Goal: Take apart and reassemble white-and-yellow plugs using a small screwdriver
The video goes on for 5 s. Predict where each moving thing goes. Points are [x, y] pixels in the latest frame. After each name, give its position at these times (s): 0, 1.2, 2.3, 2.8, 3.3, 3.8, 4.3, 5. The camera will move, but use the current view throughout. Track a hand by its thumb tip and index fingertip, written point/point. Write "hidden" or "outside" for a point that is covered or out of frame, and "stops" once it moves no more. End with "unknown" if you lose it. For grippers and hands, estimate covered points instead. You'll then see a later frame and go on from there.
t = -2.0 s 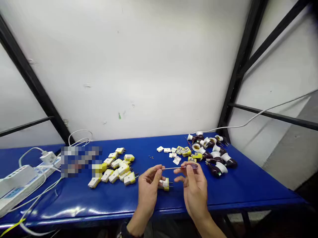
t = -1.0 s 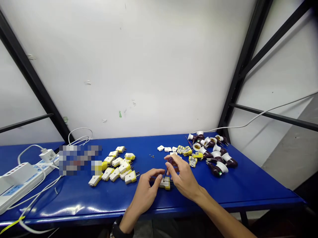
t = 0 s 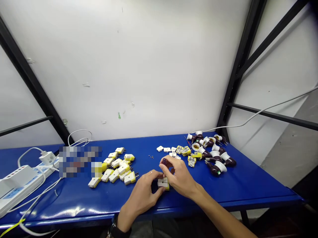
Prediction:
small purple-handled screwdriver: [165, 165] [165, 167] [165, 168] [165, 167] [167, 166] [198, 166] [194, 166] [191, 174]
white-and-yellow plug: [163, 183] [166, 186] [165, 186] [166, 186] [166, 186] [165, 184] [158, 182] [122, 166]
yellow plug body: [191, 161] [191, 161] [191, 161] [191, 161] [191, 161] [191, 161] [192, 161] [185, 171]
left hand: [163, 186]/[165, 179] [164, 175]/[169, 179] [161, 178]/[165, 184] [161, 178]/[165, 184] [164, 178]/[168, 181] [166, 189]/[170, 183] [155, 184]/[162, 180] [128, 160]/[128, 155]
right hand: [161, 164]/[161, 169] [159, 167]/[161, 164] [162, 168]/[159, 170] [161, 167]/[160, 164] [164, 163]/[163, 165] [192, 163]/[189, 162] [192, 166]/[190, 160] [184, 174]/[184, 168]

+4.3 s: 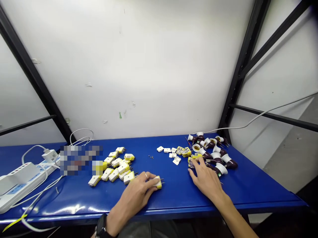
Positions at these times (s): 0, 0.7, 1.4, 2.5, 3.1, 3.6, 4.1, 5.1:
small purple-handled screwdriver: [194, 168] [190, 176] [191, 183] [179, 188] [180, 187] [188, 181] [185, 171] [178, 166]
white-and-yellow plug: [157, 183] [121, 166] [123, 168] stops
yellow plug body: [191, 162] [184, 172] [180, 180] [168, 186] stops
white plug cover: [177, 161] [177, 161] [169, 170] [168, 183] stops
tiny metal screw: hidden hidden hidden hidden hidden [149, 154] [161, 171] hidden
left hand: [154, 185]/[160, 180] [127, 160]/[127, 155] [170, 173]/[171, 171] [162, 187]/[169, 188] [146, 156]/[149, 152] [147, 154]/[149, 155] [161, 170]/[163, 169] [169, 183]/[173, 179]
right hand: [192, 167]/[190, 162] [183, 176]/[183, 169] [181, 183]/[178, 175] [171, 190]/[168, 183] [171, 188]/[168, 183] [181, 175]/[176, 172] [196, 165]/[191, 164] [174, 160]/[174, 166]

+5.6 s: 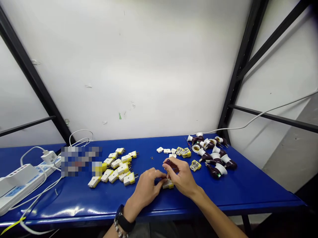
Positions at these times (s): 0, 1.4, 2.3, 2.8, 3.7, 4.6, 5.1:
small purple-handled screwdriver: [170, 167] [169, 166] [169, 167] [180, 183] [197, 170] [185, 182] [185, 188]
yellow plug body: [168, 184] [168, 183] [167, 185] [167, 186] [122, 166] [122, 168] [122, 169]
yellow plug body: [195, 166] [195, 166] [195, 166] [195, 166] [195, 166] [172, 177] [172, 179]
white plug cover: [167, 183] [167, 183] [166, 184] [166, 184] [121, 165] stops
left hand: [163, 180]/[168, 180] [164, 175]/[168, 179] [163, 177]/[167, 181] [164, 188]/[170, 181] [124, 165]/[124, 158] [128, 160]/[138, 153] [172, 162]/[174, 162]
right hand: [164, 164]/[163, 168] [165, 164]/[162, 158] [166, 166]/[162, 165] [172, 188]/[170, 177] [188, 168]/[189, 162] [179, 185]/[174, 176] [178, 187]/[178, 191]

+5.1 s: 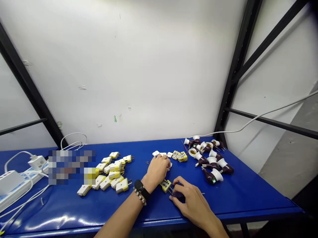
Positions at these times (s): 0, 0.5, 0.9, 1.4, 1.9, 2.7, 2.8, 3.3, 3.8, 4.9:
small purple-handled screwdriver: [180, 195] [173, 190] [173, 190] [173, 189] [173, 189] [178, 185] [181, 183] [181, 166] [179, 166] [173, 168]
white plug cover: [168, 163] [156, 170] [159, 182] [160, 183] stops
tiny metal screw: hidden hidden hidden hidden hidden hidden [147, 162] [159, 162] [160, 166] [161, 178]
left hand: [168, 167]/[170, 167] [158, 170]/[160, 168] [155, 184]/[160, 184] [158, 184]/[164, 185] [157, 189]/[165, 187] [146, 162]/[146, 163] [146, 161]/[146, 163] [160, 163]/[161, 161] [161, 165]/[160, 166] [160, 167]/[161, 162]
right hand: [173, 194]/[173, 198] [168, 192]/[166, 187] [171, 189]/[165, 190] [172, 187]/[166, 189] [173, 187]/[167, 190] [173, 182]/[169, 180] [176, 180]/[172, 177] [187, 162]/[186, 163] [185, 163]/[185, 162] [175, 159]/[175, 160]

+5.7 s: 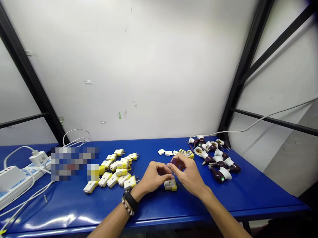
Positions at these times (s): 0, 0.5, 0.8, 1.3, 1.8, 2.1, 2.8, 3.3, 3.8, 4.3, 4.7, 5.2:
small purple-handled screwdriver: [174, 163] [174, 163] [174, 162] [177, 163] [177, 163] [178, 163] [179, 161] [192, 148] [194, 150] [177, 164] [180, 166] [179, 166]
yellow plug body: [170, 184] [173, 182] [174, 181] [174, 181] [173, 181] [174, 181] [175, 181] [137, 146] [129, 159] stops
yellow plug body: [182, 154] [182, 154] [182, 154] [182, 154] [182, 154] [182, 154] [182, 154] [182, 154] [182, 154] [172, 170] [172, 171] [172, 173]
white plug cover: [169, 183] [172, 181] [173, 180] [173, 180] [172, 180] [172, 180] [173, 180] [136, 145] [129, 158] stops
white plug cover: [161, 151] [161, 151] [161, 151] [161, 151] [161, 151] [161, 151] [161, 151] [161, 151] [161, 151] [163, 152] [169, 168] [170, 171]
left hand: [177, 176]/[173, 178] [173, 174]/[177, 177] [170, 182]/[175, 181] [173, 180]/[176, 176] [171, 175]/[175, 178] [170, 175]/[176, 177] [174, 179]/[176, 177] [141, 148]/[139, 145] [132, 147]/[131, 145] [162, 153]/[163, 151] [168, 171]/[171, 166] [170, 175]/[173, 172]
right hand: [169, 164]/[171, 166] [167, 162]/[171, 164] [170, 162]/[171, 163] [170, 161]/[177, 165] [172, 160]/[173, 162] [173, 159]/[175, 163] [178, 156]/[177, 156] [187, 148]/[189, 146] [190, 149]/[188, 148] [175, 164]/[173, 166] [176, 177]/[174, 167] [175, 180]/[175, 166]

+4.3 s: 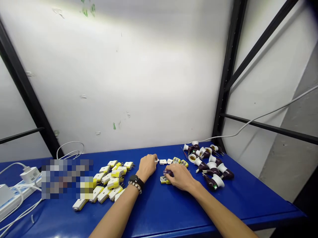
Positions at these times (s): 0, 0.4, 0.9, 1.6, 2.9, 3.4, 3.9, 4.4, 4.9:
small purple-handled screwdriver: [169, 173] [172, 175] [172, 174] [170, 174] [169, 175] [178, 159] [163, 147] [162, 151] [163, 151]
white plug cover: [157, 161] [162, 178] [163, 181] [161, 180] stops
tiny metal screw: hidden hidden hidden hidden hidden [146, 172] [153, 156] [152, 159] [152, 159]
left hand: [156, 162]/[157, 160] [160, 180]/[163, 176] [162, 185]/[165, 182] [160, 182]/[164, 177] [160, 183]/[164, 179] [144, 172]/[146, 173] [152, 157]/[154, 158] stops
right hand: [167, 173]/[166, 175] [168, 187]/[166, 177] [167, 190]/[167, 175] [163, 189]/[164, 179] [163, 189]/[163, 177] [171, 156]/[171, 159] [167, 137]/[165, 142] [165, 140]/[164, 147] [166, 141]/[165, 147]

